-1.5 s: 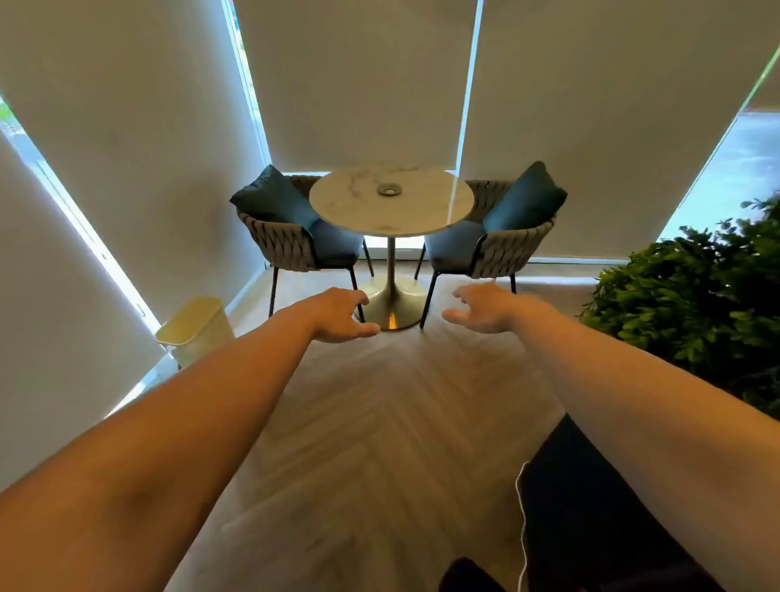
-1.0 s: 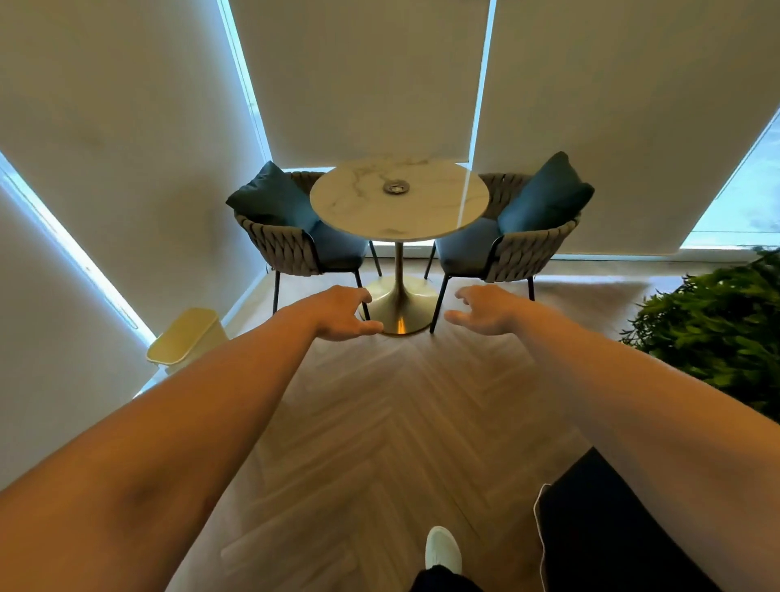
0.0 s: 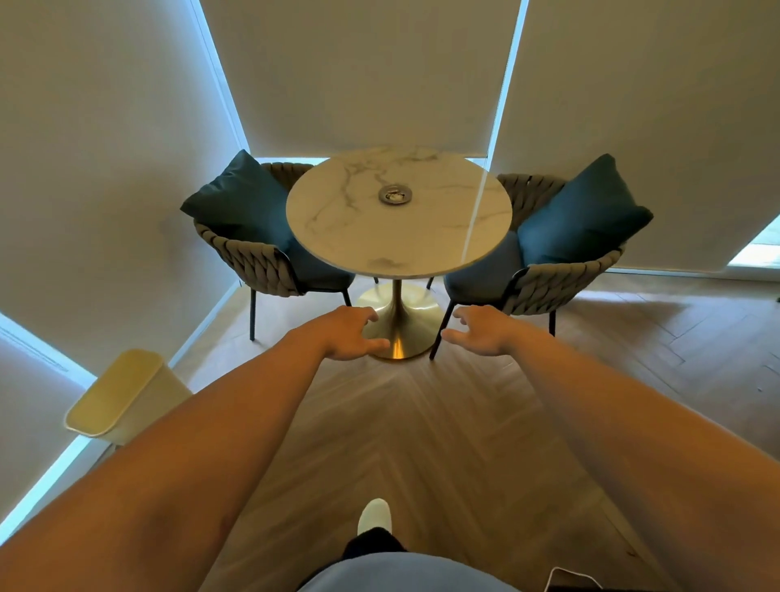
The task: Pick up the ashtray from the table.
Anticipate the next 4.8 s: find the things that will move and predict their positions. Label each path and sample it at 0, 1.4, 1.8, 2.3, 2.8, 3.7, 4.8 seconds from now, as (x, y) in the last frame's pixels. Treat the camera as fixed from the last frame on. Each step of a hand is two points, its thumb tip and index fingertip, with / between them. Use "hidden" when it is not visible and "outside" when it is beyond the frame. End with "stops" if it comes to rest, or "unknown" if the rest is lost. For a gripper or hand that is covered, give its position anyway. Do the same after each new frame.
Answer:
left hand: (388, 341)/(375, 316) (393, 209)/(384, 203) (399, 196)/(390, 191) (390, 184)/(383, 181) (375, 182)/(371, 180) (389, 203)/(377, 185) (382, 189)/(378, 172)
right hand: (441, 331)/(456, 309) (428, 212)/(439, 210) (433, 198)/(441, 198) (422, 185)/(432, 185) (405, 179)/(417, 182) (414, 191)/(414, 196) (401, 191)/(399, 192)

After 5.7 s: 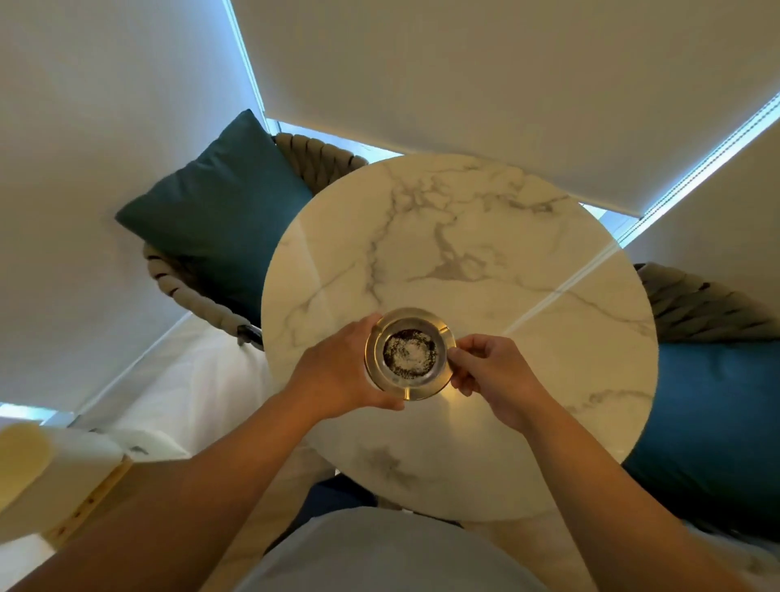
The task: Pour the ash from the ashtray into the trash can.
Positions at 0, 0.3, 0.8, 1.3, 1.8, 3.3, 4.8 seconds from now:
round metal ashtray: (409, 354) (402, 399) (311, 489) outside outside outside outside
left hand: (411, 410)/(393, 317) (422, 461)/(375, 367) (349, 551)/(277, 467) outside outside outside outside
right hand: (447, 350)/(445, 361) (439, 381)/(441, 393) (354, 450)/(354, 462) (160, 581)/outside outside outside outside

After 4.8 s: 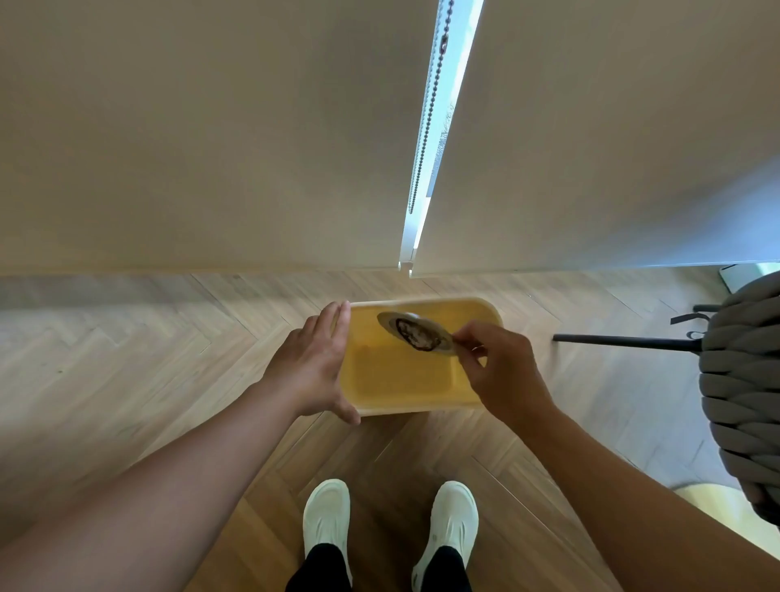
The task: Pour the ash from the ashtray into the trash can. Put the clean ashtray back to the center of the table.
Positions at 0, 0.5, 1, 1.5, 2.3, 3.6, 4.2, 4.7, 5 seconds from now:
round metal ashtray: (417, 333) (414, 352) (436, 346) (421, 354) (409, 355) hidden hidden hidden hidden
left hand: (366, 421)/(348, 295) (365, 422)/(347, 296) (368, 421)/(350, 299) (399, 393)/(382, 320) (407, 413)/(381, 315) unknown
right hand: (456, 346)/(454, 345) (456, 377)/(452, 366) (465, 363)/(465, 357) (460, 368)/(457, 363) (433, 405)/(439, 319) unknown

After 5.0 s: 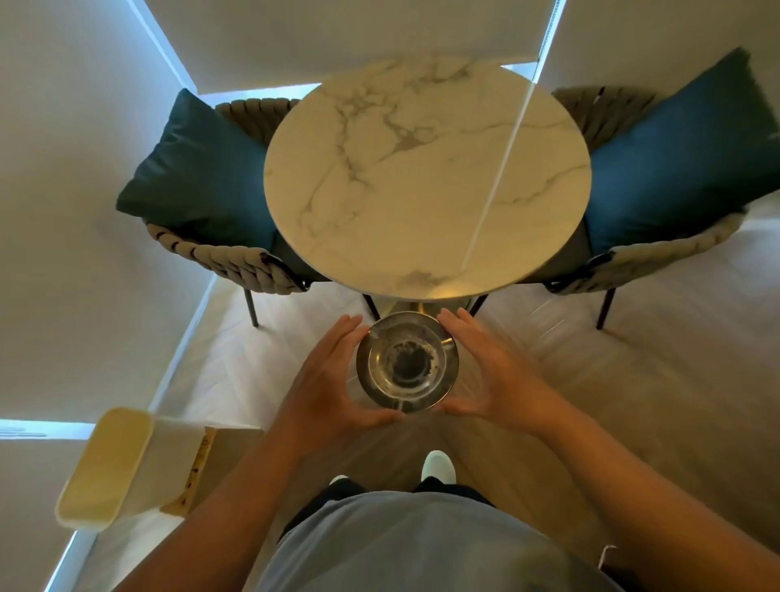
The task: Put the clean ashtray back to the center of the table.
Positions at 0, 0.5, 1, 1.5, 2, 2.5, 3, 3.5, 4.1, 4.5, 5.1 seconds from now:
round metal ashtray: (407, 361) (436, 305) (422, 230) (445, 155) (439, 140) (425, 159) (424, 163) (425, 160) stops
left hand: (410, 411)/(374, 321) (433, 347)/(407, 271) (417, 263)/(399, 204) (445, 182)/(416, 133) (437, 163)/(415, 120) (421, 178)/(409, 151) (419, 181)/(405, 148) (420, 179)/(405, 147) (418, 179)/(402, 146) (417, 181)/(401, 150) (429, 172)/(404, 143)
right hand: (431, 411)/(440, 312) (456, 343)/(471, 263) (433, 257)/(454, 199) (460, 177)/(469, 131) (451, 164)/(460, 119) (431, 178)/(447, 151) (431, 182)/(446, 151) (436, 177)/(443, 143) (442, 172)/(438, 135) (444, 171)/(434, 135) (432, 172)/(446, 146)

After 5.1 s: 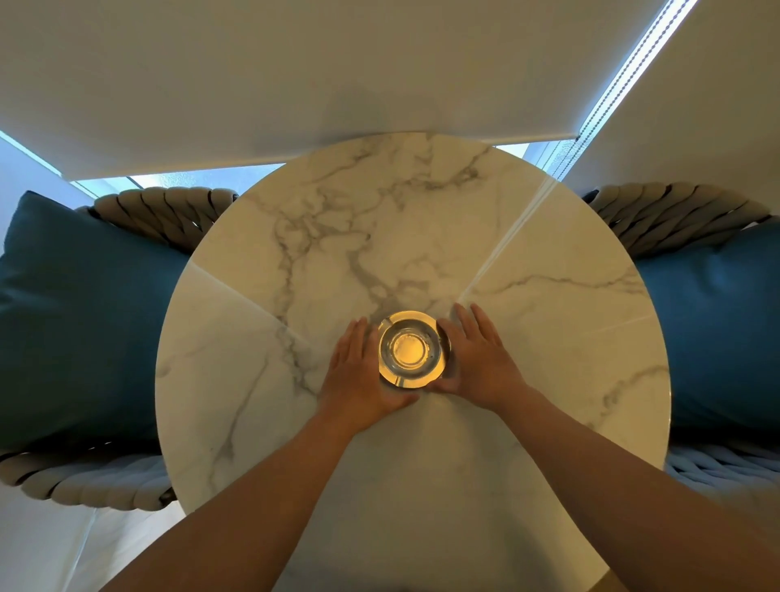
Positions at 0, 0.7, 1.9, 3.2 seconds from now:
right hand: (421, 385)/(442, 321) (427, 385)/(442, 317) (431, 390)/(438, 308) (425, 402)/(435, 320)

